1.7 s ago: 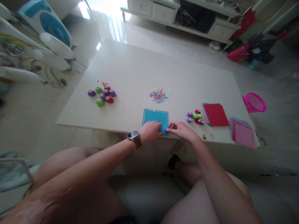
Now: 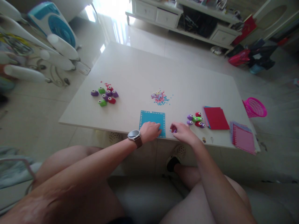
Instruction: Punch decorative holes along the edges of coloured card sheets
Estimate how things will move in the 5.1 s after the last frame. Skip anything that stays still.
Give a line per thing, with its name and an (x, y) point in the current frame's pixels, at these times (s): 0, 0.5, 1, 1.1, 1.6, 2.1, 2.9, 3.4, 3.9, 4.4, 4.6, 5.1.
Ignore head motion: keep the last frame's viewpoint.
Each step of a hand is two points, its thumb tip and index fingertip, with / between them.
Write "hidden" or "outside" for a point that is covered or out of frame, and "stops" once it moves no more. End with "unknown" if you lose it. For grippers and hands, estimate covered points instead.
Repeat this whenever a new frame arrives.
purple craft punch: (174, 130) (175, 131) (167, 125) (164, 122) hidden hidden (118, 98) stops
purple craft punch: (190, 123) (190, 123) (190, 123) (190, 123) (190, 123) (190, 123) (189, 122) (176, 123) (181, 120) stops
green craft punch: (195, 119) (195, 119) (195, 119) (195, 119) (195, 119) (195, 119) (195, 119) (195, 119) (194, 120) (194, 121) (192, 123) (182, 128)
left hand: (161, 129)/(157, 131) (160, 130)/(157, 131) (172, 128)/(166, 125) (170, 125)/(165, 122) (132, 109)/(134, 108) (134, 108)/(133, 106) (157, 123)/(160, 118) (158, 136)/(161, 130) stops
right hand: (176, 133)/(171, 131) (174, 128)/(172, 122) (169, 129)/(165, 124) (166, 127)/(163, 123) (154, 131)/(152, 128) (155, 135)/(153, 134) (190, 124)/(188, 122) (177, 123)/(174, 123) (187, 119)/(188, 117) (196, 124)/(195, 120) (194, 124)/(193, 122) (185, 130)/(185, 128)

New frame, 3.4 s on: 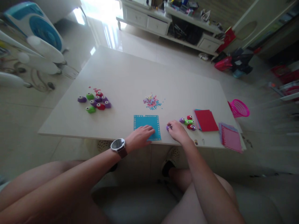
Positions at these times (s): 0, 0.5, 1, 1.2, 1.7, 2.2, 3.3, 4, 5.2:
green craft punch: (187, 123) (186, 123) (186, 124) (184, 126) (175, 132) (166, 137) (159, 137) stops
left hand: (151, 142)/(155, 135) (150, 140)/(154, 134) (150, 140)/(153, 134) (150, 140)/(153, 134) (150, 140)/(153, 134) (150, 141)/(152, 138) (151, 140)/(152, 139) (153, 140)/(153, 139) (158, 134)/(153, 137)
right hand: (170, 127)/(167, 127) (180, 122)/(180, 120) (188, 127)/(187, 123) (187, 127)/(186, 125) (178, 133)/(178, 132) (169, 138)/(167, 136) (163, 138)/(160, 137) (159, 137)/(160, 136) (160, 137)/(163, 137)

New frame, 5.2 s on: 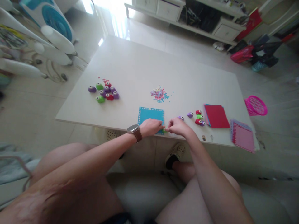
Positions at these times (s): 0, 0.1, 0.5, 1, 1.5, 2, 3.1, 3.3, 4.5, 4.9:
green craft punch: (165, 129) (168, 129) (170, 128) (175, 128) (176, 126) (165, 122) hidden hidden (113, 99) (113, 99)
left hand: (164, 127)/(158, 129) (163, 126)/(159, 129) (161, 127)/(159, 129) (162, 128)/(159, 130) (161, 128)/(159, 130) (171, 127)/(166, 122) (125, 103)/(127, 101) (131, 103)/(131, 101) (157, 123)/(159, 123) (157, 124)/(159, 124)
right hand: (166, 130)/(169, 130) (169, 129)/(172, 129) (173, 130)/(171, 128) (175, 133)/(169, 130) (175, 127)/(172, 121) (169, 127)/(166, 123) (170, 123)/(169, 120) (170, 124)/(169, 122) (180, 120)/(180, 120) (194, 123)/(194, 121)

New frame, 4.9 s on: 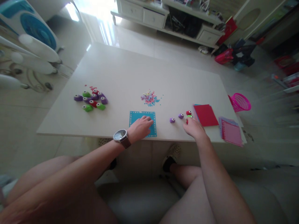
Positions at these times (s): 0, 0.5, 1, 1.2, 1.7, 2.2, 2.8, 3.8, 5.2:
red craft punch: (187, 122) (177, 129) (167, 132) (166, 131) (161, 131) (160, 131) (160, 131) (161, 131) (159, 133)
left hand: (149, 128)/(151, 128) (151, 137)/(153, 130) (149, 135)/(151, 136) (150, 133)/(151, 137) (151, 134)/(152, 137) (150, 134)/(152, 137) (151, 135)/(152, 137) (151, 135)/(152, 136) (150, 135)/(149, 133)
right hand: (185, 124)/(186, 122) (178, 130)/(175, 129) (170, 132)/(165, 131) (169, 132)/(165, 132) (162, 133)/(160, 133) (160, 132)/(160, 132) (160, 133)/(159, 133) (161, 134)/(159, 134) (159, 136)/(158, 136)

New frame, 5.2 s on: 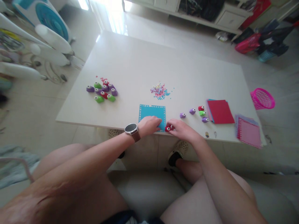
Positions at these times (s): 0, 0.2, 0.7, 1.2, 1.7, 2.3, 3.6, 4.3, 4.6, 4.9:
left hand: (159, 129)/(157, 127) (159, 128)/(157, 126) (159, 129)/(157, 127) (159, 129)/(158, 127) (159, 128)/(158, 126) (159, 129)/(158, 126) (161, 129)/(157, 126) (169, 130)/(160, 125) (170, 131)/(162, 124) (162, 134)/(159, 127)
right hand: (169, 130)/(167, 130) (168, 130)/(167, 130) (167, 130)/(165, 130) (166, 128)/(166, 128) (164, 128)/(165, 127) (164, 129)/(165, 127) (165, 130)/(167, 128) (166, 129)/(168, 128) (169, 129)/(168, 128) (169, 127)/(172, 126)

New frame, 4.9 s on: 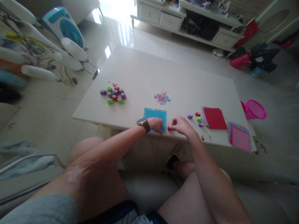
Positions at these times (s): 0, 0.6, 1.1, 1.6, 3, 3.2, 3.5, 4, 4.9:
blue card sheet: (155, 118) (154, 119) (154, 119) (154, 119) (160, 114) (181, 109) (250, 123) (241, 139) (241, 140)
red craft punch: (170, 128) (176, 127) (171, 129) hidden hidden (177, 129) stops
left hand: (163, 135)/(160, 130) (155, 133)/(159, 129) (155, 133)/(159, 129) (155, 132)/(158, 130) (167, 131)/(169, 129) (170, 133)/(171, 131) (164, 122)/(165, 118) (163, 120)/(164, 115) (163, 120)/(163, 114)
right hand: (169, 129)/(171, 128) (176, 128)/(174, 128) (175, 131)/(168, 130) (171, 125)/(167, 121) (171, 119)/(173, 113) (192, 115)/(196, 110) (251, 132)/(259, 133) (251, 143)/(259, 146) (207, 127)/(206, 123)

